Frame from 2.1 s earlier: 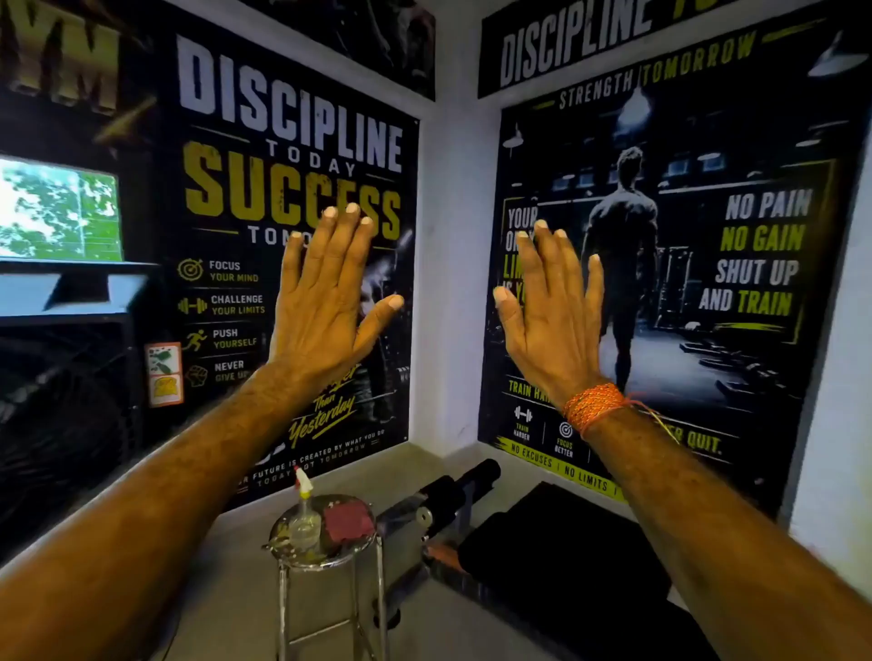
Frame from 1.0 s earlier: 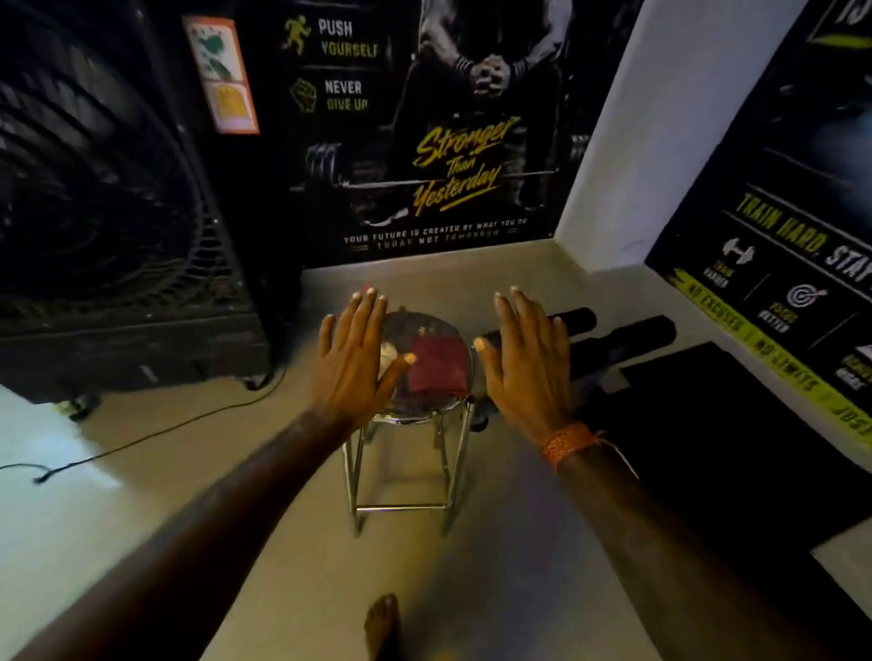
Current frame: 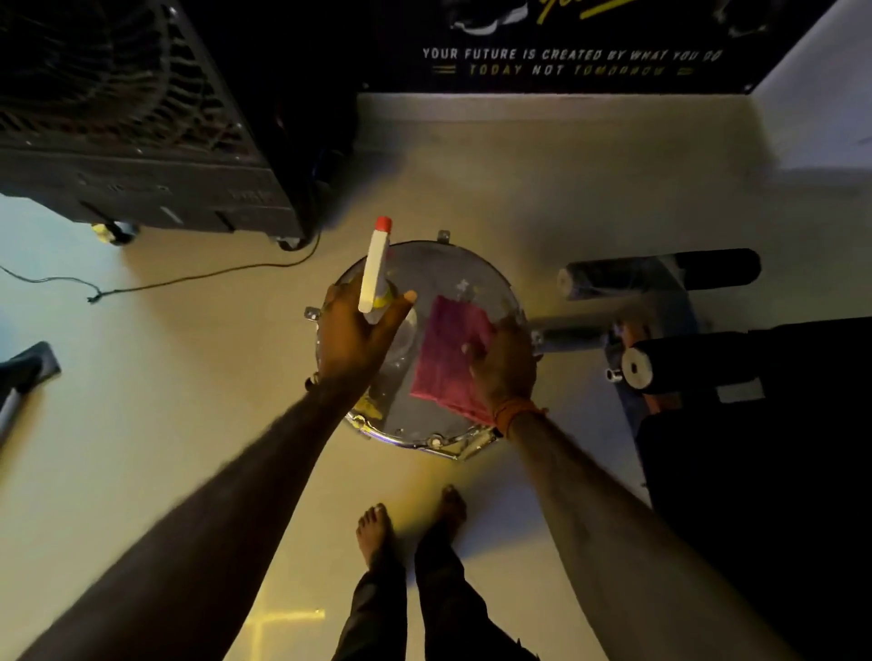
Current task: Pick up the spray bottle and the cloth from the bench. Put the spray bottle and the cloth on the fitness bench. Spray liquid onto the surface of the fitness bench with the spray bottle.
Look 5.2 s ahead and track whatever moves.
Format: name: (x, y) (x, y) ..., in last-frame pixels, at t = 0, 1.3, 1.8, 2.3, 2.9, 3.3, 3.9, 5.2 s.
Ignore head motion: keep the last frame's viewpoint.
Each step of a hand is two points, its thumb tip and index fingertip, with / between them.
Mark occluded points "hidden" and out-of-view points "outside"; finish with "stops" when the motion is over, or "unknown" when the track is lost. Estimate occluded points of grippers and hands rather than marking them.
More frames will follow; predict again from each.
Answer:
clear spray bottle with white and red trigger: (381, 311) (744, 545) outside outside outside (816, 623) (742, 508) (782, 644)
pink cloth: (454, 357) (834, 647) outside outside outside outside stops
left hand: (412, 289)/(392, 293) (853, 604)/(832, 556) outside outside outside (857, 637)/(849, 609) (765, 511)/(765, 506) (802, 652)/(772, 635)
right hand: (467, 346)/(496, 331) outside outside outside outside (794, 612)/(829, 600) (729, 514)/(781, 498) (738, 641)/(788, 635)

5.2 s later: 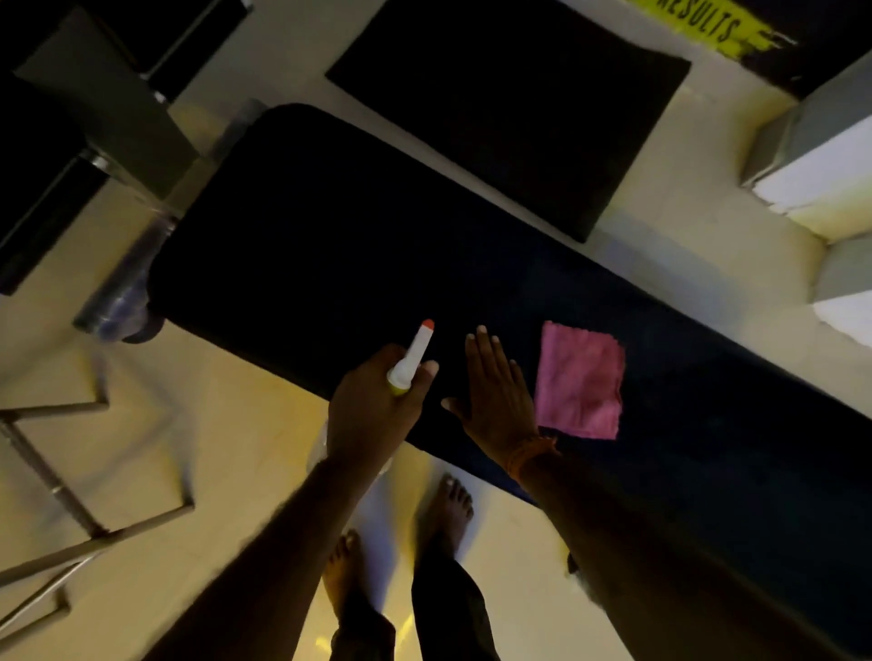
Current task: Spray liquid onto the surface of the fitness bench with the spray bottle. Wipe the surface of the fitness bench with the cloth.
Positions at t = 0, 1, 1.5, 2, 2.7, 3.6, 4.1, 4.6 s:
clear spray bottle with white and red trigger: (391, 391) (397, 454) (467, 368) (529, 337) (607, 353) (614, 369) stops
pink cloth: (580, 382) (580, 382) (580, 382) (569, 382) (695, 443) (424, 364) (354, 223) (297, 149)
left hand: (429, 366)/(412, 376) (433, 449)/(413, 453) (520, 355)/(500, 359) (598, 321)/(585, 289) (680, 372)/(646, 318) (393, 341)/(391, 323) (320, 234)/(319, 185) (286, 224)/(242, 154)
right hand: (445, 395)/(474, 333) (457, 435)/(489, 373) (485, 406)/(512, 344) (588, 377)/(606, 381) (705, 427)/(711, 429) (462, 359)/(472, 303) (375, 242)/(372, 178) (276, 146)/(313, 99)

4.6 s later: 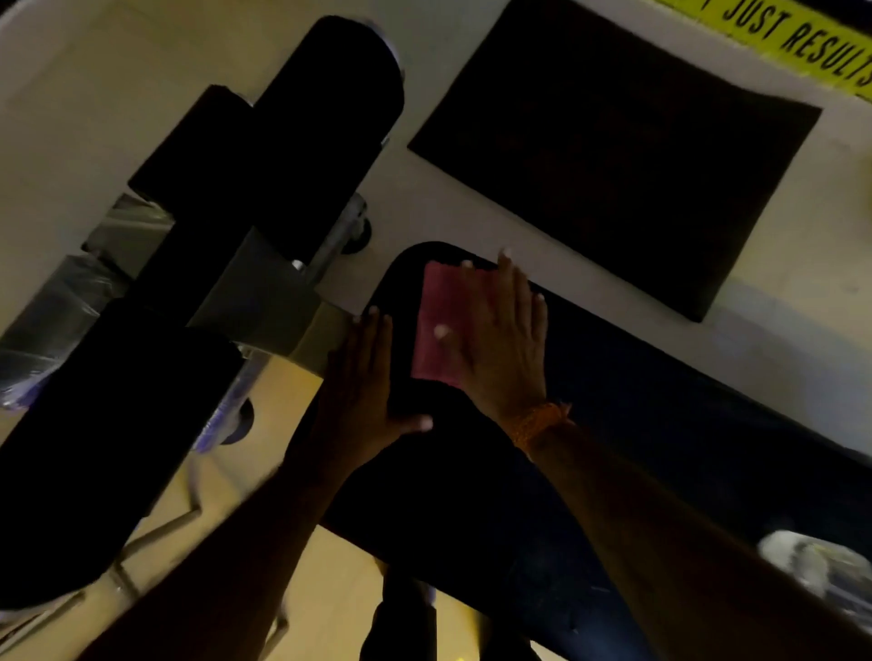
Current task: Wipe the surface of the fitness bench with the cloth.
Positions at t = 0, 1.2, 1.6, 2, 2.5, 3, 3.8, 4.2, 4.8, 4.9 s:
pink cloth: (452, 320) (435, 284) (502, 302) (506, 337) (633, 354) (634, 390) (732, 434) (741, 441) (714, 511) (718, 506)
left hand: (446, 415)/(383, 318) (443, 418)/(378, 321) (443, 420)/(378, 321) (473, 430)/(422, 339) (550, 474)/(502, 369) (613, 512)/(573, 398) (672, 538)/(629, 419) (674, 546)/(644, 431) (636, 576)/(622, 461) (631, 577)/(616, 462)
right hand: (435, 325)/(473, 263) (423, 302)/(412, 258) (471, 307)/(484, 262) (475, 352)/(477, 304) (607, 358)/(628, 316) (618, 427)/(625, 373) (694, 439)/(729, 405) (714, 447)/(744, 411) (679, 527)/(707, 487) (683, 514)/(717, 482)

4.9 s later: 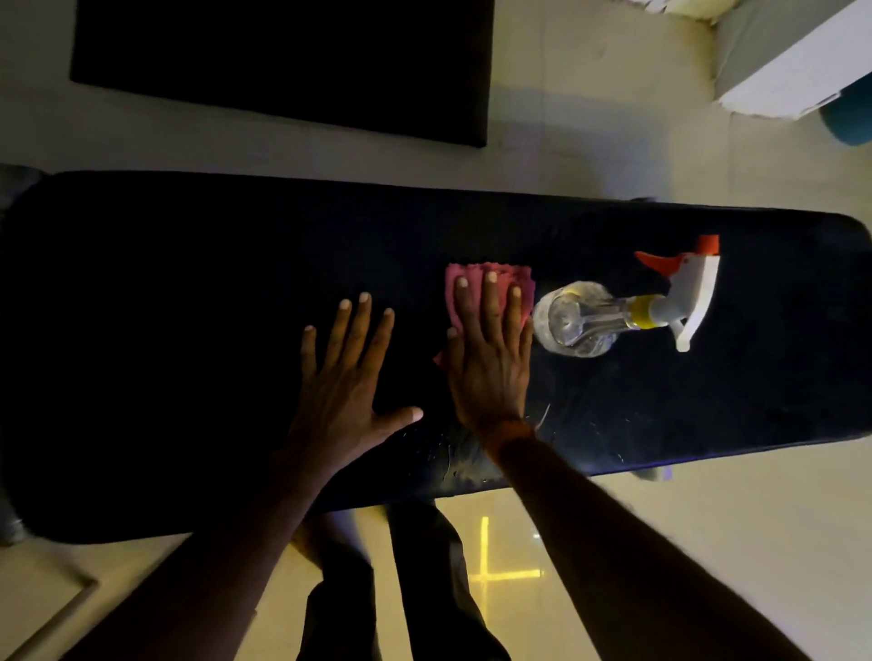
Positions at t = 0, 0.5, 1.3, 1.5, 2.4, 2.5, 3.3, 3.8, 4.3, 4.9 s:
pink cloth: (488, 303) (388, 311) (189, 312) (125, 345) (13, 365) (43, 412) (126, 411) (71, 450) (81, 429) (99, 458)
left hand: (426, 406)/(383, 314) (316, 447)/(256, 350) (199, 476)/(87, 401) (188, 473)/(70, 411) (219, 464)/(39, 483) (219, 466)/(35, 489) (116, 430)/(98, 440) (15, 501)/outside (135, 403)/(69, 380) (135, 443)/(75, 420)
right hand: (459, 327)/(477, 283) (366, 342)/(370, 288) (191, 346)/(161, 294) (145, 398)/(100, 356) (50, 402)/outside (107, 446)/(30, 436) (141, 413)/(127, 377) (87, 400)/(40, 374) (163, 373)/(126, 338) (172, 389)/(135, 343)

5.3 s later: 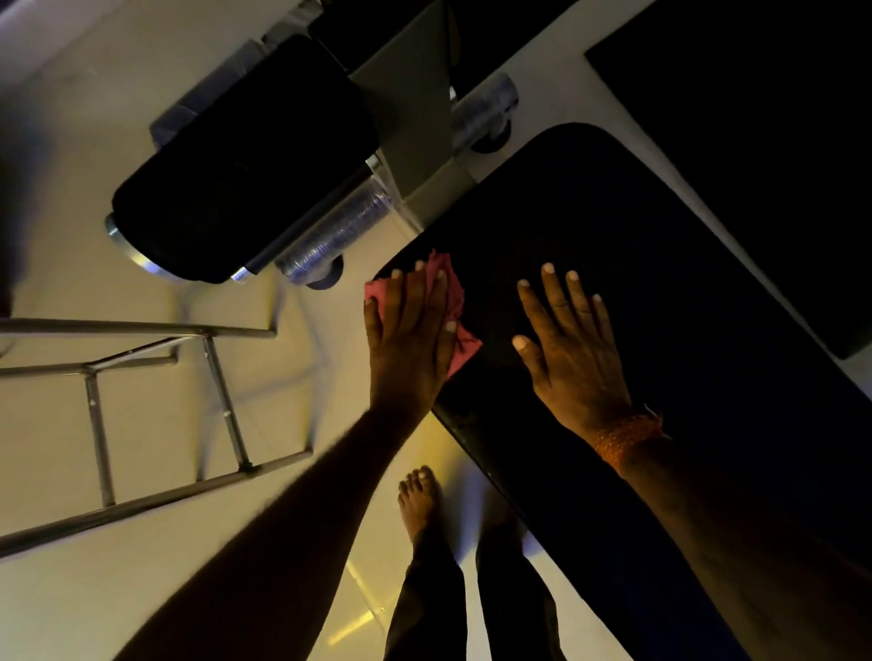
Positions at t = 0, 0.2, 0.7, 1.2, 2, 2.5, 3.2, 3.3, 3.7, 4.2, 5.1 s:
pink cloth: (422, 311) (420, 311) (471, 368) (514, 362) (554, 438) (563, 447) (627, 520) (628, 528) (672, 533) (720, 557) (666, 628)
left hand: (444, 324)/(431, 280) (444, 325)/(435, 278) (484, 396)/(507, 352) (536, 392)/(556, 343) (574, 478)/(592, 423) (581, 471)/(599, 426) (644, 552)/(674, 511) (643, 570)/(678, 534) (680, 573)/(722, 543) (714, 597)/(772, 573) outside/(707, 655)
right hand: (521, 336)/(530, 285) (521, 343)/(531, 291) (539, 401)/(566, 352) (594, 464)/(633, 422) (647, 545)/(681, 495) (646, 554)/(677, 503) (675, 637)/(720, 593) (679, 644)/(726, 603) (694, 642)/(747, 612) outside/(776, 647) outside

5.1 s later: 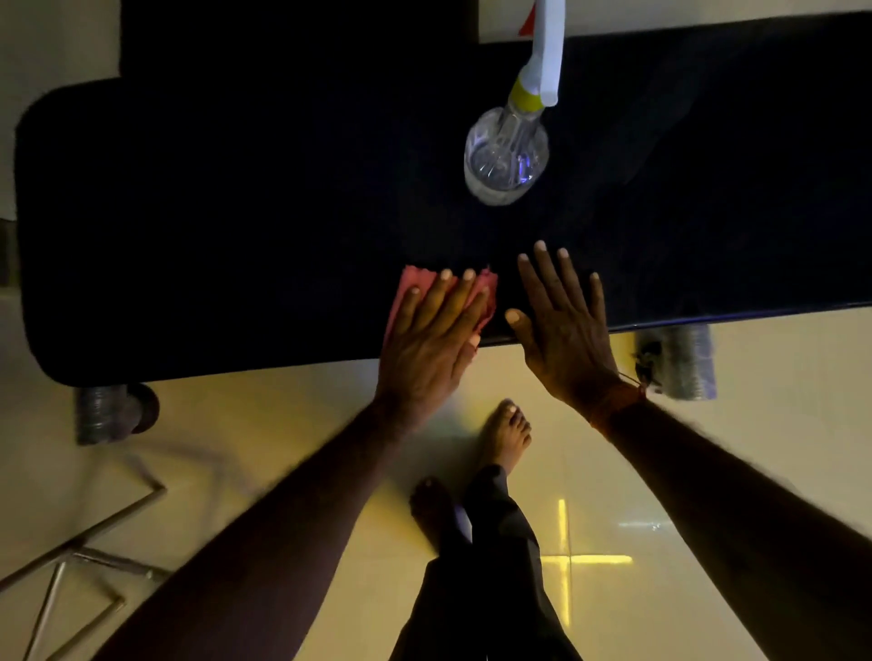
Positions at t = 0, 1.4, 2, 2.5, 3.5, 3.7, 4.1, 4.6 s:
pink cloth: (441, 304) (438, 244) (414, 196) (404, 136) (402, 174) (405, 189) (375, 193) (356, 186)
left hand: (471, 333)/(474, 287) (474, 259)/(464, 202) (445, 213)/(438, 164) (425, 150)/(439, 104) (431, 205)/(437, 157) (412, 162)/(407, 109) (362, 158)/(347, 132) (438, 193)/(433, 112)
right hand: (513, 309)/(528, 260) (509, 256)/(534, 211) (481, 238)/(528, 201) (458, 226)/(519, 205) (458, 225)/(518, 206) (445, 231)/(501, 216) (403, 219)/(423, 221) (464, 193)/(523, 178)

